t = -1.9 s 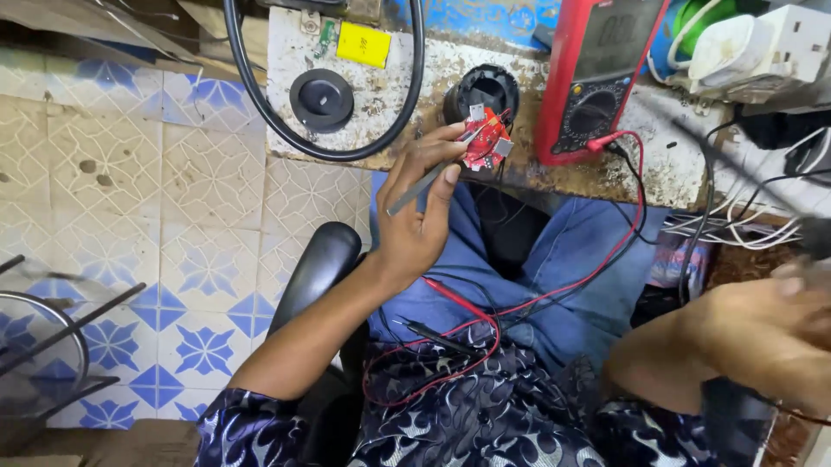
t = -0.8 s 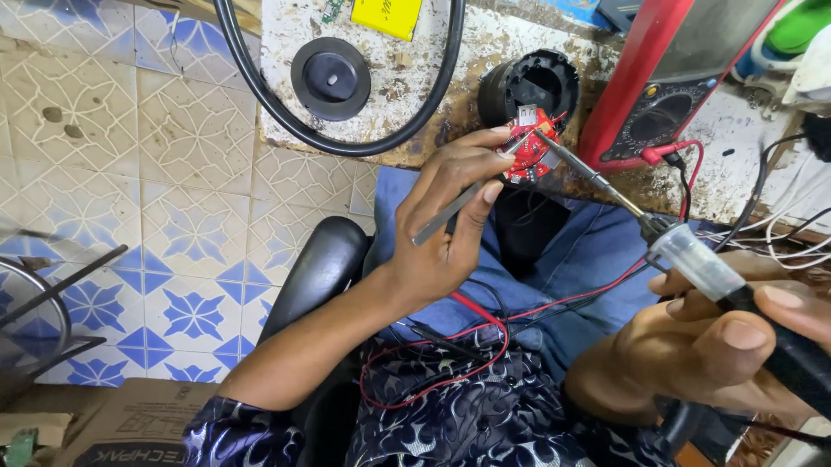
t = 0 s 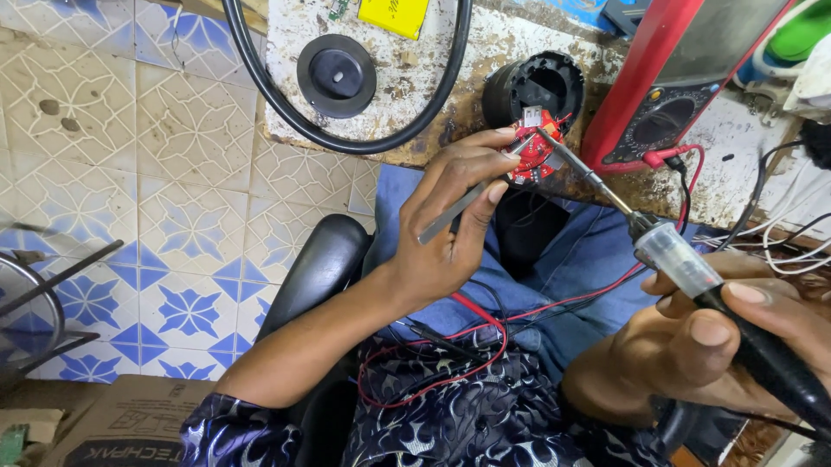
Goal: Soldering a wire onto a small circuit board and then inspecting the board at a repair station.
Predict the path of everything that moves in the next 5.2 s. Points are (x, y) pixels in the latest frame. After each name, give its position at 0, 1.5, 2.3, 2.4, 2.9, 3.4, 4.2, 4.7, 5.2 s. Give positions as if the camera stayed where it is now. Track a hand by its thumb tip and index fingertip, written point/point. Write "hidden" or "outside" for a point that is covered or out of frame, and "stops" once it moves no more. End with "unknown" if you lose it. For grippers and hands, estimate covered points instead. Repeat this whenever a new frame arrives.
soldering iron with black handle: (675, 257) (691, 254) (679, 245) (678, 244) (679, 242) (696, 227) (693, 229) (707, 251) (711, 267)
right hand: (722, 320)/(745, 293) (742, 316)/(742, 313) (717, 308)/(721, 288) (714, 305)/(723, 288) (715, 304)/(707, 288) (748, 292)/(752, 270) (740, 296)/(741, 278) (762, 330)/(761, 306) (771, 339)/(774, 316)

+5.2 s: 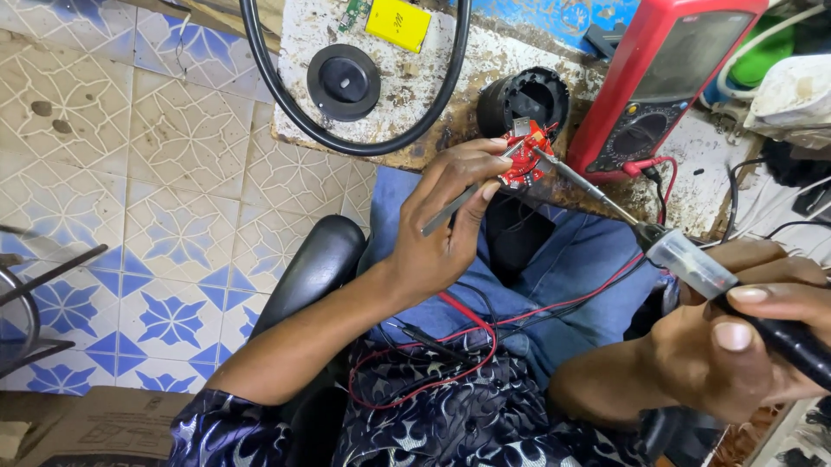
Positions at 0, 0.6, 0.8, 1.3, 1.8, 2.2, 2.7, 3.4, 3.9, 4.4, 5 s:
soldering iron with black handle: (686, 262) (691, 263) (694, 264) (695, 264) (677, 250) (681, 243) (687, 235) stops
right hand: (738, 324)/(741, 306) (743, 321)/(747, 312) (747, 323)/(746, 308) (749, 321)/(752, 305) (713, 289)/(733, 280) (719, 282)/(734, 275) (729, 271)/(752, 263) (727, 270)/(750, 262) (727, 270)/(750, 259) (732, 276)/(751, 266) (735, 277)/(745, 266)

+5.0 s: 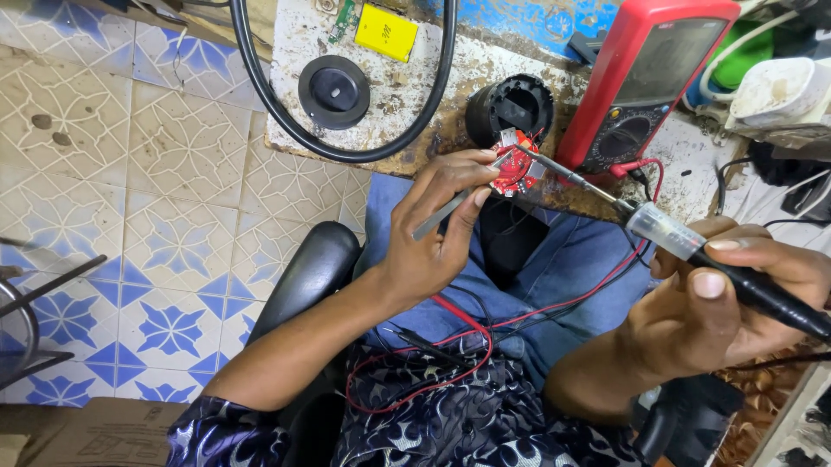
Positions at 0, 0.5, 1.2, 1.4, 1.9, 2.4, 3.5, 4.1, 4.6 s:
right hand: (712, 271)/(724, 260) (715, 275)/(734, 259) (718, 275)/(734, 261) (714, 273)/(733, 257) (709, 269)/(730, 256) (708, 272)/(719, 262) (706, 277)/(717, 267) (685, 286)/(703, 278) (729, 291)/(741, 278)

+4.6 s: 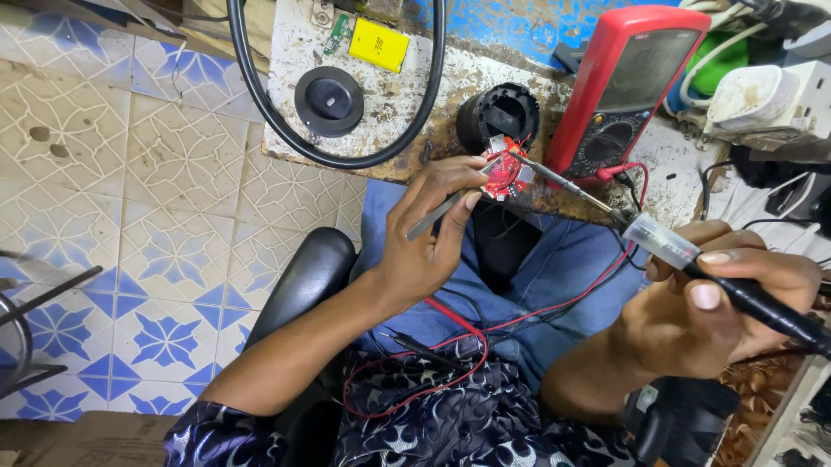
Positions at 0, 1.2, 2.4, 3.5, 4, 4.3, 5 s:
small red circuit board: (504, 170) (505, 169) (502, 169) (504, 171) (511, 186) (517, 206) (522, 252)
soldering iron with black handle: (663, 243) (663, 242) (657, 239) (669, 242) (709, 282) (747, 350) outside
metal tweezers: (452, 198) (451, 199) (451, 202) (450, 201) (455, 215) (461, 230) (451, 260)
left hand: (470, 196)/(487, 183) (470, 196)/(486, 181) (471, 197)/(488, 183) (470, 196)/(484, 185) (481, 210)/(488, 200) (486, 229)/(493, 219) (487, 274)/(495, 252)
right hand: (707, 286)/(719, 274) (709, 281)/(723, 269) (698, 273)/(717, 264) (714, 278)/(732, 266) (756, 332)/(769, 308) (798, 417)/(810, 380) outside

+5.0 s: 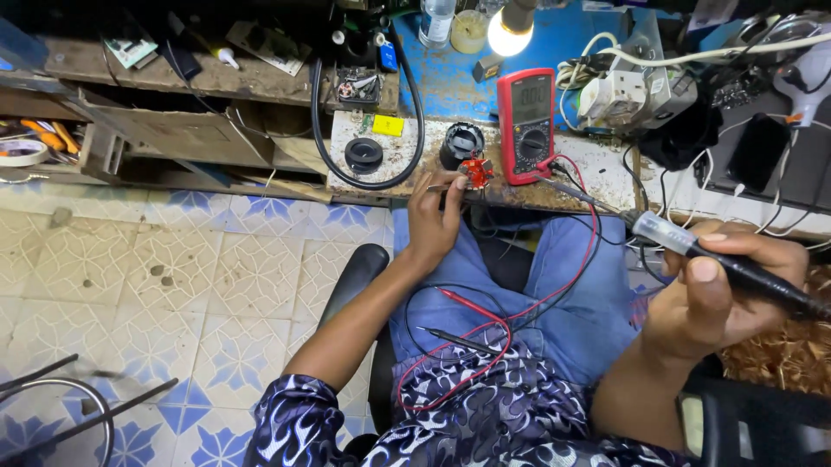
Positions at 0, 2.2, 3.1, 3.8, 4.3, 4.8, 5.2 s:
metal tweezers: (439, 187) (413, 149) stops
left hand: (457, 182)/(464, 181) (448, 160)/(449, 146) (458, 167)/(473, 181) stops
right hand: (703, 260)/(718, 249) (593, 73)/(584, 65) (491, 182)/(484, 194) stops

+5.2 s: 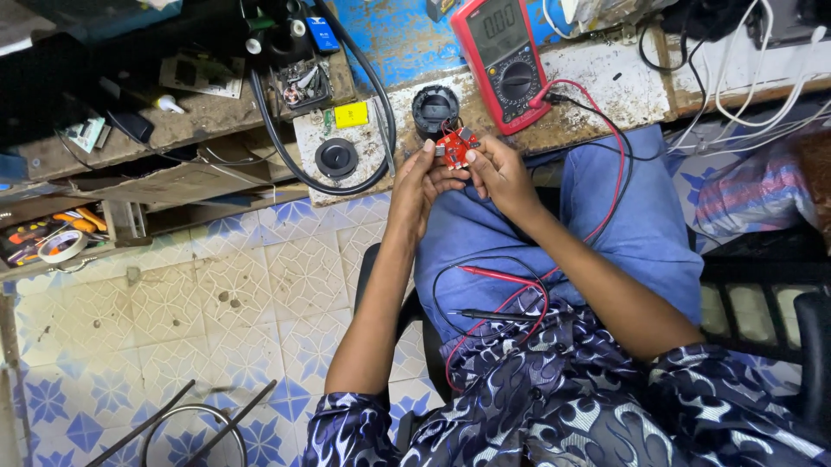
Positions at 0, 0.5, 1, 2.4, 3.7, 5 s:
small red circuit board: (456, 148) (454, 146) (455, 147) (444, 147) (436, 138) (440, 145)
black cable with plug: hidden hidden hidden (508, 198) (499, 150) (492, 171)
left hand: (431, 144)/(449, 153) (452, 153)/(459, 150) (453, 154)/(455, 150) (441, 150)/(444, 152) (425, 146)/(432, 150) (441, 155)/(443, 151)
right hand: (468, 150)/(469, 171) (469, 153)/(465, 166) (470, 153)/(467, 169) (532, 209)/(527, 207) (497, 159)/(495, 134) (499, 170)/(496, 168)

